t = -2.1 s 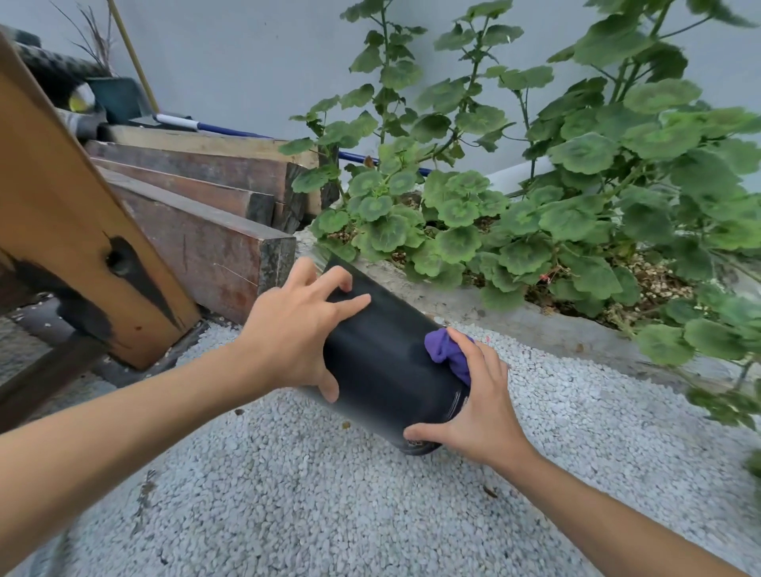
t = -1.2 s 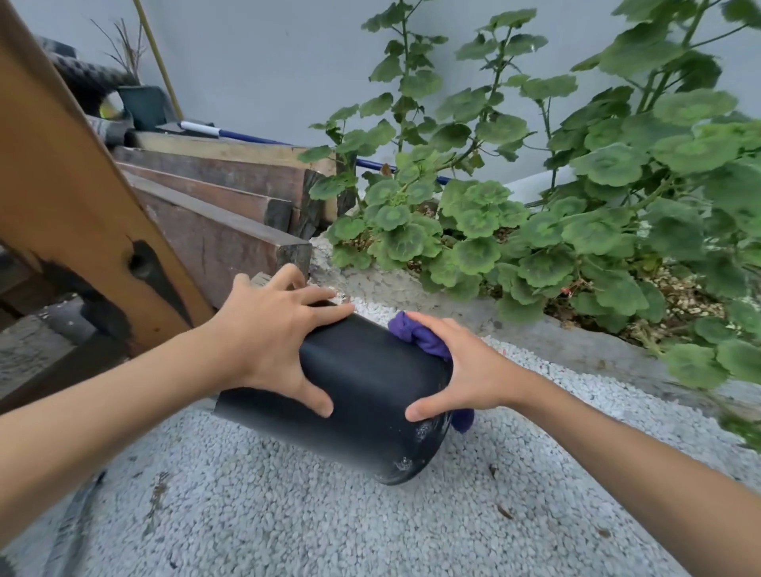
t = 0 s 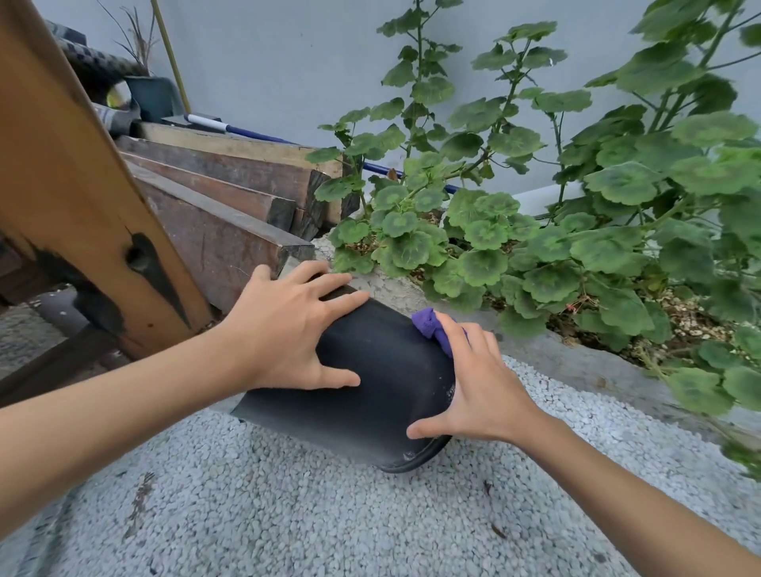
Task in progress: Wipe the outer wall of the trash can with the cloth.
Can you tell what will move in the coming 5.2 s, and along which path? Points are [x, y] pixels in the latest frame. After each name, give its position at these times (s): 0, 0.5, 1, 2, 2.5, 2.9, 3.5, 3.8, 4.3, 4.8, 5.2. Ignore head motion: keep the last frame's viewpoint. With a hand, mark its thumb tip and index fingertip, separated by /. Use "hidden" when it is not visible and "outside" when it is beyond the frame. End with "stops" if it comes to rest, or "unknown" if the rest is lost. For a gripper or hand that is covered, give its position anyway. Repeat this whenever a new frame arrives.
black trash can with silver rim: [342, 375] [341, 353] [350, 347] [358, 402] [353, 400] [357, 399] [342, 403] [350, 412] [343, 405] [367, 389] [363, 395]
purple cloth: [433, 328] [427, 311] [448, 340] [447, 333] [440, 335] [454, 390] [441, 414] [453, 416] [447, 407] [465, 431] [465, 422]
left hand: [364, 379]/[367, 287] [347, 385]/[362, 274] [369, 375]/[385, 260] [376, 381]/[373, 302] [360, 442]/[394, 310] [359, 425]/[374, 310] [317, 331]/[249, 270] [324, 378]/[287, 293] [323, 456]/[338, 354] [370, 403]/[365, 316] [337, 398]/[321, 304]
right hand: [408, 437]/[437, 311] [398, 403]/[434, 293] [410, 403]/[449, 329] [446, 377]/[446, 312] [415, 395]/[444, 320] [395, 488]/[446, 381] [401, 483]/[432, 405] [414, 483]/[445, 402] [410, 469]/[440, 392] [435, 466]/[457, 422] [444, 453]/[461, 414]

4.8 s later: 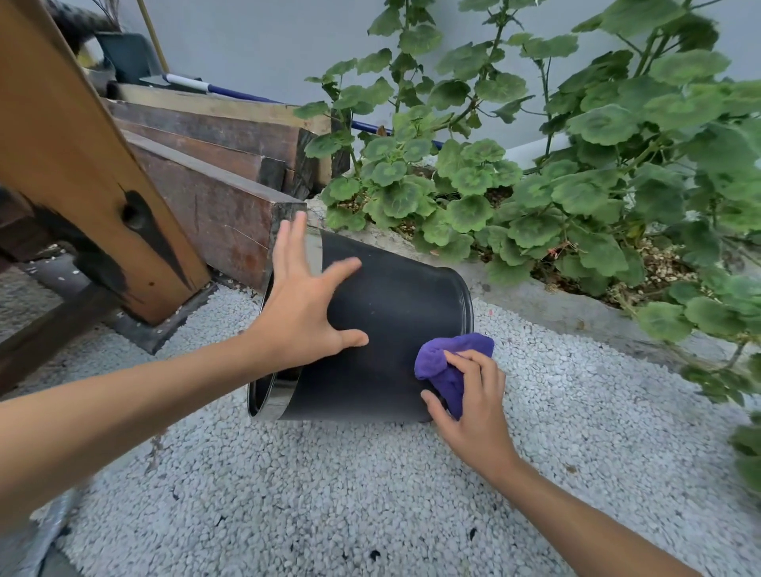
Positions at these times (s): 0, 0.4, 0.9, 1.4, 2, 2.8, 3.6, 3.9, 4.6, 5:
black trash can with silver rim: [363, 327] [360, 331] [357, 334] [368, 356] [373, 345] [378, 342] [347, 330] [367, 333] [341, 317] [373, 303]
purple cloth: [453, 364] [453, 356] [462, 331] [461, 327] [467, 331] [474, 351] [436, 285] [446, 279] [420, 266] [455, 266]
left hand: [366, 336]/[359, 258] [336, 332]/[317, 245] [368, 273]/[355, 196] [380, 310]/[397, 265] [374, 262]/[380, 270] [388, 315]/[413, 313] [343, 275]/[348, 265] [367, 337]/[375, 265] [343, 302]/[350, 256] [368, 310]/[382, 237]
right hand: [426, 395]/[446, 356] [435, 384]/[449, 348] [453, 344]/[454, 319] [461, 343]/[455, 320] [439, 425]/[469, 317] [441, 432]/[478, 329] [433, 344]/[411, 287] [454, 337]/[423, 285] [407, 361]/[425, 256] [439, 346]/[444, 262]

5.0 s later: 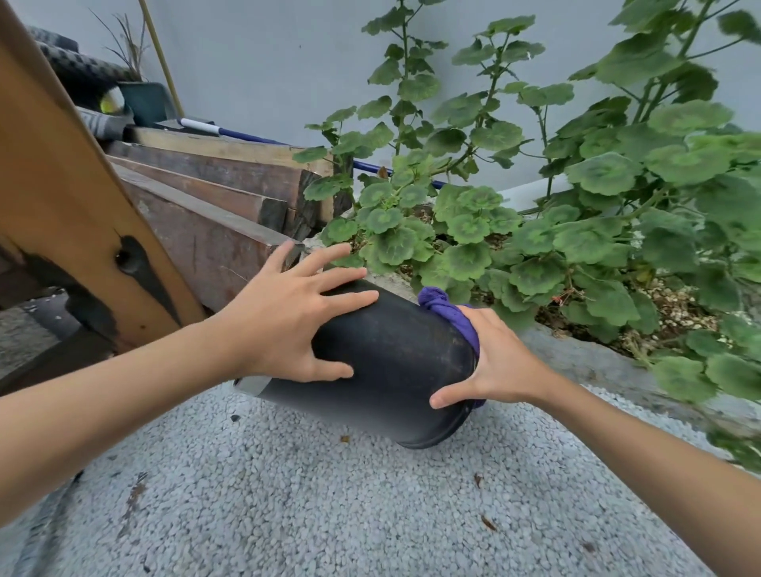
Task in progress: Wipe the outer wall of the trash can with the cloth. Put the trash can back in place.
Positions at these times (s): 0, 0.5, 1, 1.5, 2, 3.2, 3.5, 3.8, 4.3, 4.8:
black trash can with silver rim: [363, 359] [366, 343] [372, 342] [378, 342] [382, 342] [402, 367] [420, 372] [433, 375] [418, 369] [295, 331]
purple cloth: [452, 318] [458, 305] [472, 342] [456, 406] [509, 470] [547, 395] [561, 404] [580, 412] [584, 407] [430, 323]
left hand: [355, 372]/[373, 290] [375, 359]/[377, 265] [396, 353]/[396, 260] [405, 353]/[406, 253] [419, 359]/[419, 257] [455, 358]/[439, 346] [467, 413]/[454, 399] [360, 303]/[340, 312] [323, 306]/[290, 327] [203, 274]/[173, 304]
right hand: [434, 407]/[441, 311] [432, 365]/[445, 295] [448, 375]/[472, 348] [468, 436]/[464, 428] [517, 458]/[494, 434] [466, 302]/[533, 335] [488, 321]/[539, 346] [519, 333]/[566, 356] [525, 332]/[568, 352] [388, 273]/[418, 283]

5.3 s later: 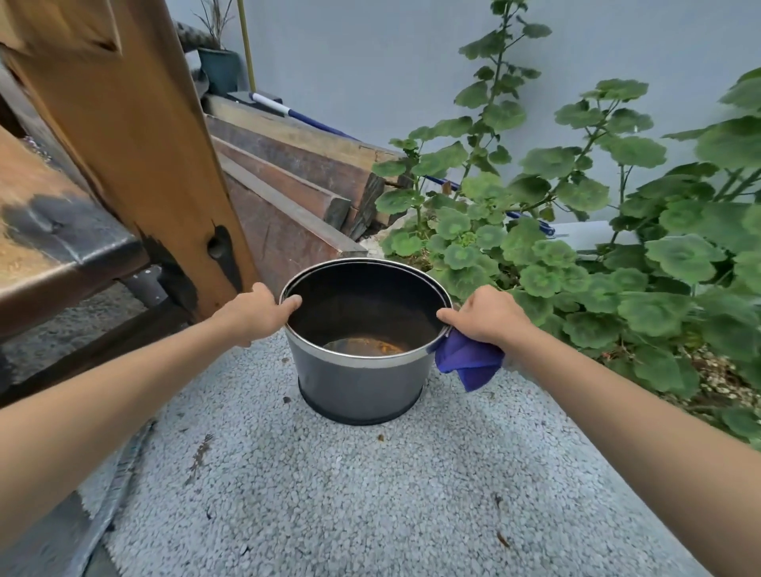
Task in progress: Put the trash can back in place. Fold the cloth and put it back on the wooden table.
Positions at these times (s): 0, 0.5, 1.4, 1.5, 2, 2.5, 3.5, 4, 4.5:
black trash can with silver rim: [365, 340] [374, 279] stops
purple cloth: [470, 358] [688, 130] hidden hidden hidden hidden hidden hidden hidden
left hand: [295, 295]/[259, 311] [710, 133]/[666, 48] unknown
right hand: [437, 314]/[466, 330] [702, 46]/[661, 88] unknown

